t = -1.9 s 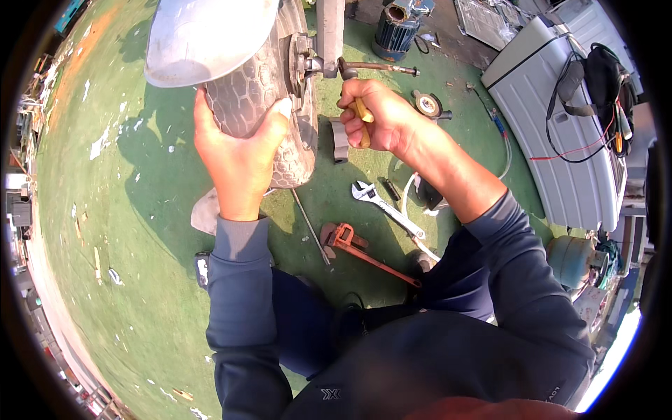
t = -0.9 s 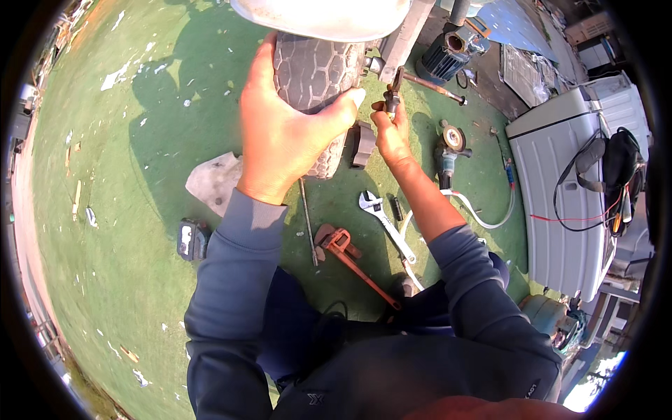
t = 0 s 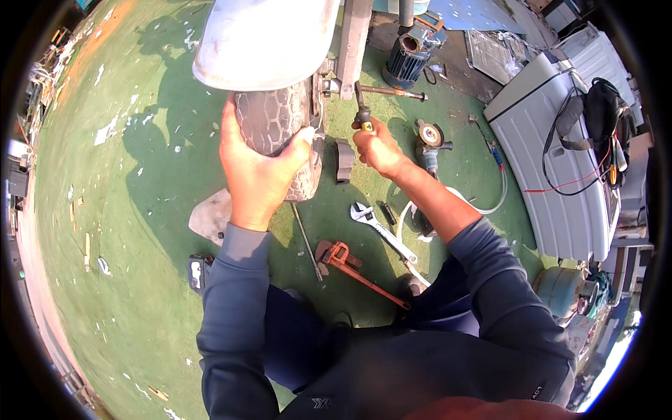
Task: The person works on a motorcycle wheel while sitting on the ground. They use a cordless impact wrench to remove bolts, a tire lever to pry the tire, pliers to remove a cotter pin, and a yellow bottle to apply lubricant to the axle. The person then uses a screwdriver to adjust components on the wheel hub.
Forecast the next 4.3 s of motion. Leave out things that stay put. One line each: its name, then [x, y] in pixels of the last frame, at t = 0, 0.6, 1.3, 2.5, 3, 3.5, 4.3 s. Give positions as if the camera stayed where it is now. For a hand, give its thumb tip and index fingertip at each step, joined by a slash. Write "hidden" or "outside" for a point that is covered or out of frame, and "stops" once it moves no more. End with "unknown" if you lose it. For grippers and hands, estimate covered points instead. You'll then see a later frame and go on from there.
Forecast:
motorcycle wheel with treaded tire: [279, 124] [281, 124] [311, 89] [293, 80] [306, 89] [321, 87] [281, 98]
yellow-handled pliers: [363, 113] [368, 112] hidden hidden hidden [396, 137] [388, 148]
long rusty axle bolt: [393, 92] [395, 91] hidden hidden hidden [391, 78] [391, 93]
front fork with silver fender: [268, 44] [285, 36] [356, 18] outside outside [396, 44] [215, 43]
left hand: [305, 133]/[246, 89] [308, 126]/[258, 80] [371, 140]/[286, 87] [359, 124]/[276, 73] [383, 129]/[302, 72] [354, 117]/[287, 68] [245, 123]/[199, 89]
right hand: [356, 138]/[355, 134] [361, 134]/[357, 122] [364, 126]/[357, 119] [398, 98]/[377, 100] [395, 102]/[377, 104] [375, 119]/[374, 120] [384, 169]/[382, 164]

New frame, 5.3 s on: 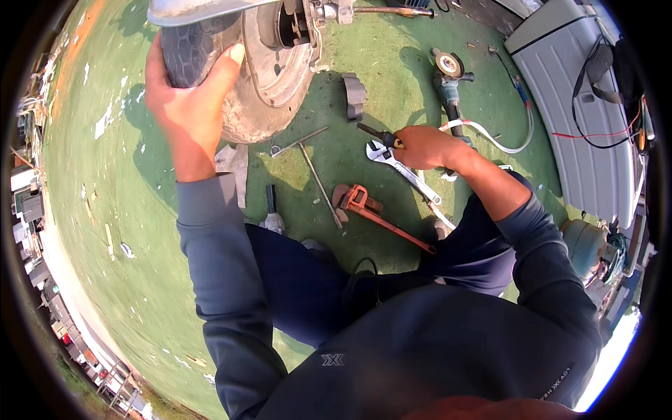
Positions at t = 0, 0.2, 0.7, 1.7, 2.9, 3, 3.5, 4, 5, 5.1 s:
motorcycle wheel with treaded tire: [242, 65] [249, 61] [261, 28] [253, 69] [256, 76] [261, 70] [274, 72] [256, 70] [266, 64] [265, 63]
yellow-handled pliers: [387, 139] [382, 120] [414, 104] [364, 43] [363, 38] [370, 33] [374, 40] [387, 37] [424, 129] [420, 134]
long rusty axle bolt: [394, 12] [394, 12] [394, 12] [402, 15] [396, 7] [400, 5] [413, 12] [411, 13] [387, 137] [387, 137]
front fork with silver fender: [205, 9] [200, 6] outside outside outside outside outside outside stops
left hand: [239, 46]/[185, 23] [239, 43]/[190, 23] [192, 60]/[161, 49] [203, 74]/[193, 49] [227, 59]/[220, 40] [235, 57]/[226, 37] [256, 43]/[245, 28] [249, 40]/[247, 28] [238, 56]/[241, 52] [230, 56]/[237, 55]
right hand: [398, 151]/[403, 148] [393, 139]/[399, 140] [420, 127]/[422, 128] [359, 65]/[364, 58] [357, 57]/[351, 40] [359, 55]/[355, 51] [366, 60]/[359, 44] [380, 62]/[371, 46] [431, 151]/[440, 152] [431, 156]/[437, 154]

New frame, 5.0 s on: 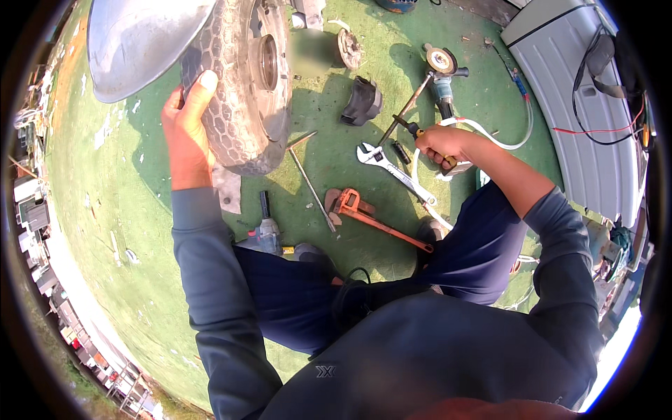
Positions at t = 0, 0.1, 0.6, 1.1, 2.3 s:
motorcycle wheel with treaded tire: [239, 82] [238, 80] [234, 75] [234, 59] [224, 78]
yellow-handled pliers: [414, 129] [411, 135] [378, 159] [371, 170] [393, 160]
left hand: [209, 79]/[215, 72] [202, 79]/[212, 74] [190, 78]/[185, 74] [193, 83]/[162, 75] [176, 138]/[150, 112]
right hand: [422, 152]/[431, 152] [423, 156]/[429, 155] [395, 170]/[393, 168] [389, 182]/[389, 179] [419, 173]/[417, 172]

